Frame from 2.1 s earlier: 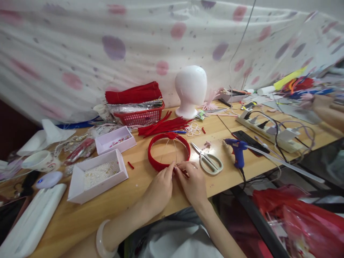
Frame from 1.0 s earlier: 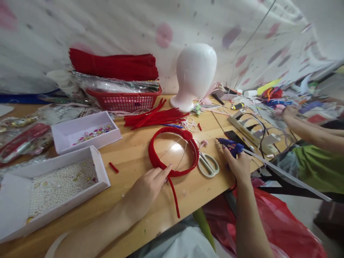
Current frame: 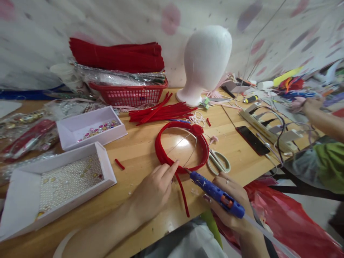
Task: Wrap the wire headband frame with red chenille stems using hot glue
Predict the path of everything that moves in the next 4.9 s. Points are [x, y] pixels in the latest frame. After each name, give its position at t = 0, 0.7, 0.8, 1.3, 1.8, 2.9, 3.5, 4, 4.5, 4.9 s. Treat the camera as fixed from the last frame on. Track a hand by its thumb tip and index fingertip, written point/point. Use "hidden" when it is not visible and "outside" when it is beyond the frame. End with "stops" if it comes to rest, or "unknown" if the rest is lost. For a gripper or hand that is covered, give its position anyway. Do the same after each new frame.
blue hot glue gun: [216, 194] [215, 194] [215, 194] [216, 194] [218, 193] [248, 150] stops
left hand: [169, 179]/[182, 162] [169, 179]/[182, 162] [169, 179]/[182, 162] [169, 179]/[182, 162] [166, 180]/[181, 162] [173, 174]/[182, 162] [177, 174]/[185, 158] [172, 176]/[182, 160] [170, 176]/[184, 158] [170, 181]/[183, 161]
right hand: [205, 193]/[214, 200] [204, 191]/[212, 199] [204, 192]/[212, 199] [205, 193]/[208, 195] [207, 192]/[211, 192] [242, 162]/[244, 175] [188, 192]/[186, 182] [208, 176]/[202, 175] [207, 163]/[213, 172] [206, 163]/[214, 171]

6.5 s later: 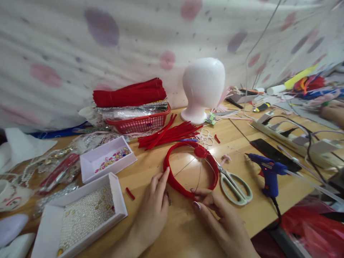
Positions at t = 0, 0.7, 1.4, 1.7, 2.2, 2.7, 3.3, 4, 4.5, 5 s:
red chenille-wrapped wire headband frame: [191, 170] [188, 177] [186, 177] [186, 177] [186, 177] [189, 176] [188, 175] [187, 175] [186, 176] [189, 176]
left hand: [162, 193]/[167, 167] [155, 165]/[158, 157] [158, 161]/[161, 161] [159, 161]/[162, 161] [161, 161]/[163, 159] [155, 165]/[155, 158] [159, 179]/[158, 184] [150, 206]/[148, 176] [158, 183]/[156, 182] [157, 174]/[157, 178]
right hand: [198, 203]/[202, 213] [202, 214]/[204, 223] [199, 214]/[202, 224] [198, 214]/[201, 222] [198, 212]/[199, 221] [197, 210]/[199, 220] [198, 211]/[200, 221] stops

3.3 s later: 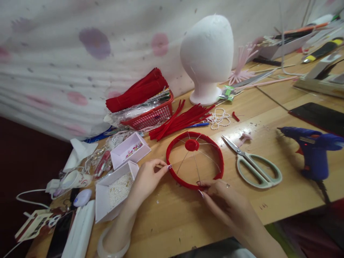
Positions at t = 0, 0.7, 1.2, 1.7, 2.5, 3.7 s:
left hand: [167, 166]/[169, 170] [163, 188]/[159, 164] [166, 169]/[165, 168] [165, 161]/[167, 164] [113, 159]/[105, 164] [159, 175]/[163, 176]

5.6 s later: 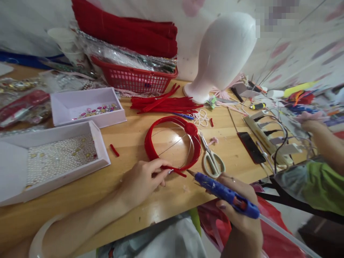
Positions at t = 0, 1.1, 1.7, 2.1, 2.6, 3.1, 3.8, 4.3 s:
blue hot glue gun: [226, 195] [217, 191] [216, 193] [217, 193] [246, 165] [243, 158] stops
right hand: [218, 201]/[216, 195] [201, 194]/[212, 196] [202, 196]/[211, 196] [204, 196]/[210, 194] [236, 159]/[229, 165] unknown

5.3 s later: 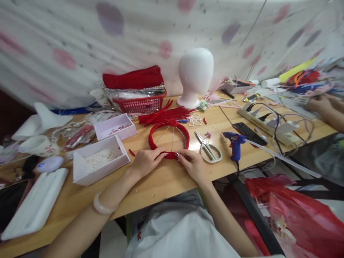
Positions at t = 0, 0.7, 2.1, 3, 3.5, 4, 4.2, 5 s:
left hand: [164, 154]/[165, 152] [165, 154]/[167, 152] [172, 153]/[170, 152] stops
right hand: [177, 154]/[174, 154] [178, 155]/[174, 153] [188, 144]/[186, 143] [183, 144]/[184, 140] [184, 140]/[183, 141] [197, 135]/[194, 140] [204, 132]/[202, 138] [186, 151]/[190, 147]

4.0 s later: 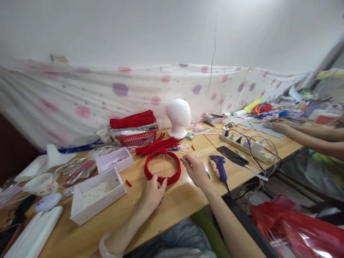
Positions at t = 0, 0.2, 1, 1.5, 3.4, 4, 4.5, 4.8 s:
right hand: [183, 159]/[181, 163] [187, 155]/[187, 160] [177, 174]/[180, 170] [184, 159]/[181, 166] unknown

